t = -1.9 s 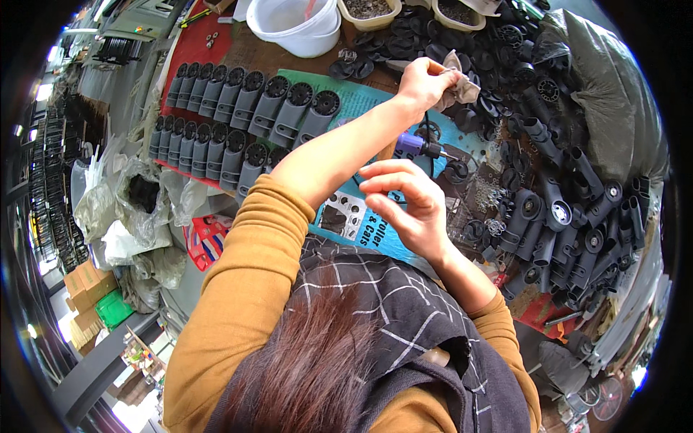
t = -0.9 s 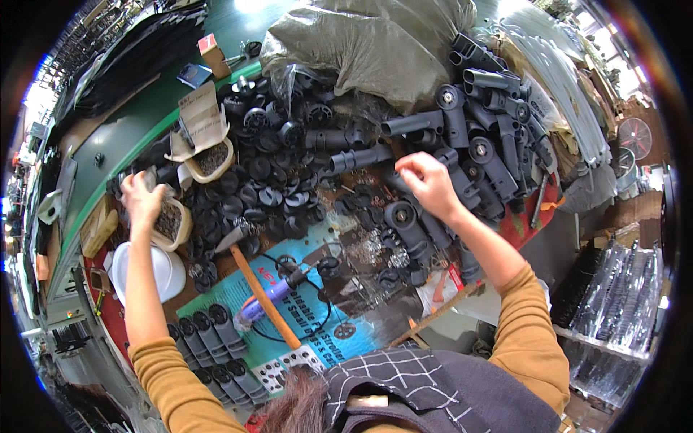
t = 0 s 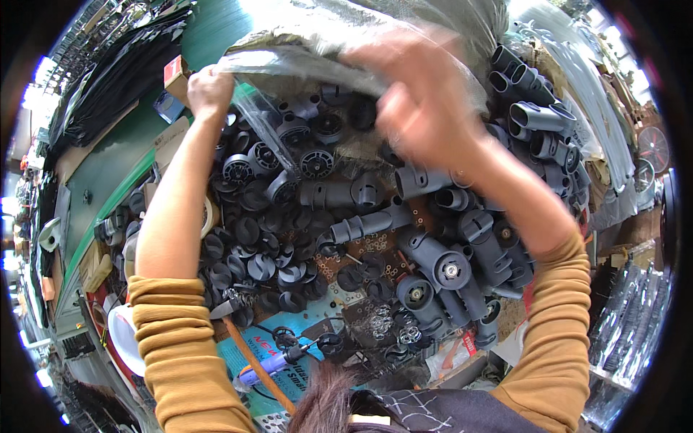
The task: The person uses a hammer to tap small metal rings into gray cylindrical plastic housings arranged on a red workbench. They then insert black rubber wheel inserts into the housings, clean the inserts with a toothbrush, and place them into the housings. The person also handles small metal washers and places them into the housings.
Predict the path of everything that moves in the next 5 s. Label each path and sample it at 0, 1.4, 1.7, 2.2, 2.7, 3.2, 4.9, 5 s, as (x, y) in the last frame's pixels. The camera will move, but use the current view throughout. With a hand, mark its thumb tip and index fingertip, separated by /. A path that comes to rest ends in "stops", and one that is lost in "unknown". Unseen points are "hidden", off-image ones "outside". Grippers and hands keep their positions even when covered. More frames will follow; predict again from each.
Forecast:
large gray-green plastic sack: (346, 45) (430, 83) (420, 106) (450, 123) stops
heap of gray plastic joint caps: (298, 135) (298, 135) (298, 135) (336, 205) (326, 277) stops
left hand: (228, 63)/(225, 70) (295, 75)/(297, 73) (318, 85)/(312, 82) (323, 179)/(315, 160) (258, 326)/(246, 304) unknown
right hand: (387, 101)/(361, 78) (378, 84)/(383, 76) (372, 86)/(378, 73) (347, 165)/(359, 129) (387, 283)/(382, 261) (399, 377)/(387, 366) (245, 205)/(247, 198) (290, 261)/(302, 278)

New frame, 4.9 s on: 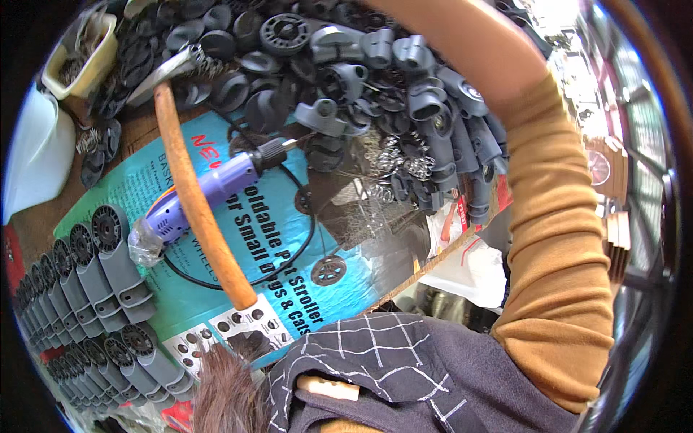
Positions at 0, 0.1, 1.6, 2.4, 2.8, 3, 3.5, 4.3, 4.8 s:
long gray plastic housing: (119, 263) (119, 263) (105, 258) (354, 284) (354, 284) (354, 284) (354, 284) (341, 296) (341, 299)
metal coil spring: hidden hidden hidden hidden (356, 216) (343, 282) (355, 193) (345, 263) (334, 275)
right hand: outside outside/(333, 26) (251, 254)/(243, 237) (358, 144)/(377, 136) (350, 215)/(359, 193) (349, 269)/(341, 247) (349, 195)/(339, 175) (348, 255)/(351, 241) (349, 195)/(356, 175)

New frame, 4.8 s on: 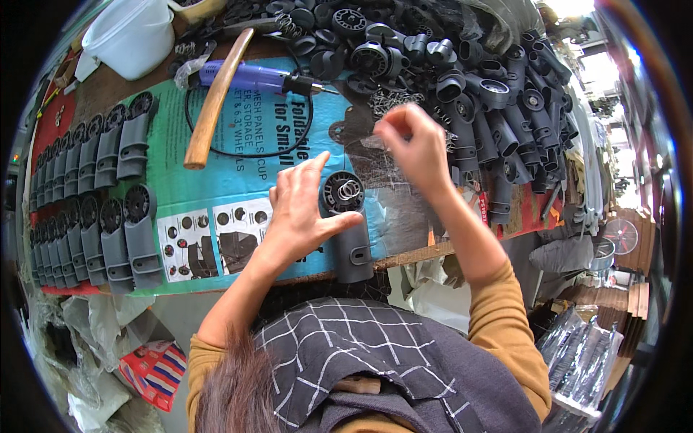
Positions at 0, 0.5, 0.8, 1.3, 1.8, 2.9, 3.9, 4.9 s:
long gray plastic housing: (348, 227) (349, 230) (349, 230) (348, 227) (348, 231) (345, 235) (370, 253) (347, 237)
round gray plastic joint cap: hidden (354, 102) (346, 171) (393, 167) (354, 182) (336, 195) (369, 230) (342, 204)
left hand: (357, 220)/(320, 154) (306, 140)/(321, 133) (335, 173)/(327, 146) (351, 223)/(322, 168) (352, 224)/(326, 170) (328, 212)/(315, 190) (391, 259)/(359, 215) (364, 221)/(342, 172)
right hand: (375, 133)/(384, 122) (374, 123)/(377, 108) (358, 202)/(379, 159) (396, 180)/(402, 161) (369, 189)/(365, 164) (343, 210)/(337, 183) (369, 269)/(370, 234) (357, 192)/(345, 182)

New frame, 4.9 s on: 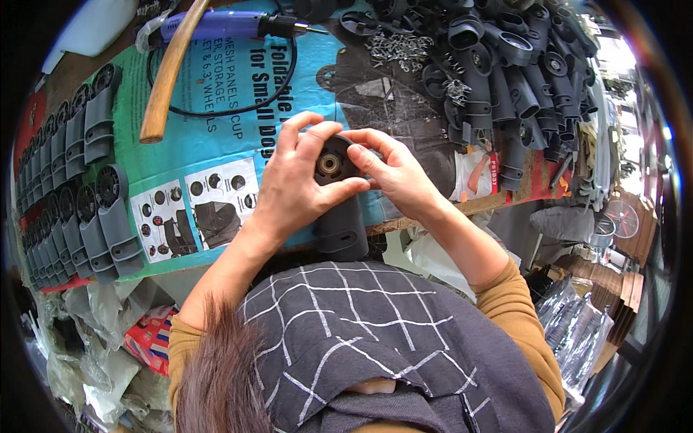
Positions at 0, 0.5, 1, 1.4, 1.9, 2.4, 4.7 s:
long gray plastic housing: (339, 202) (333, 201) (331, 203) (334, 193) (340, 189) (338, 194) (346, 187)
round gray plastic joint cap: (334, 162) (329, 163) (326, 164) (327, 155) (333, 147) (332, 142) (349, 142)
wooden-handled hammer: (173, 56) (173, 56) (173, 56) (173, 56) (173, 56) (173, 56) (156, 34)
left hand: (360, 183)/(334, 125) (357, 182)/(340, 135) (354, 178)/(335, 136) (353, 165)/(339, 128) (361, 159)/(337, 117) (355, 154)/(338, 115) (370, 154)/(358, 148)
right hand: (351, 149)/(337, 135) (344, 145)/(334, 149) (342, 147)/(332, 152) (408, 73)/(411, 73) (404, 79)/(409, 79) (342, 142)/(346, 141) (177, 13)/(171, 12)

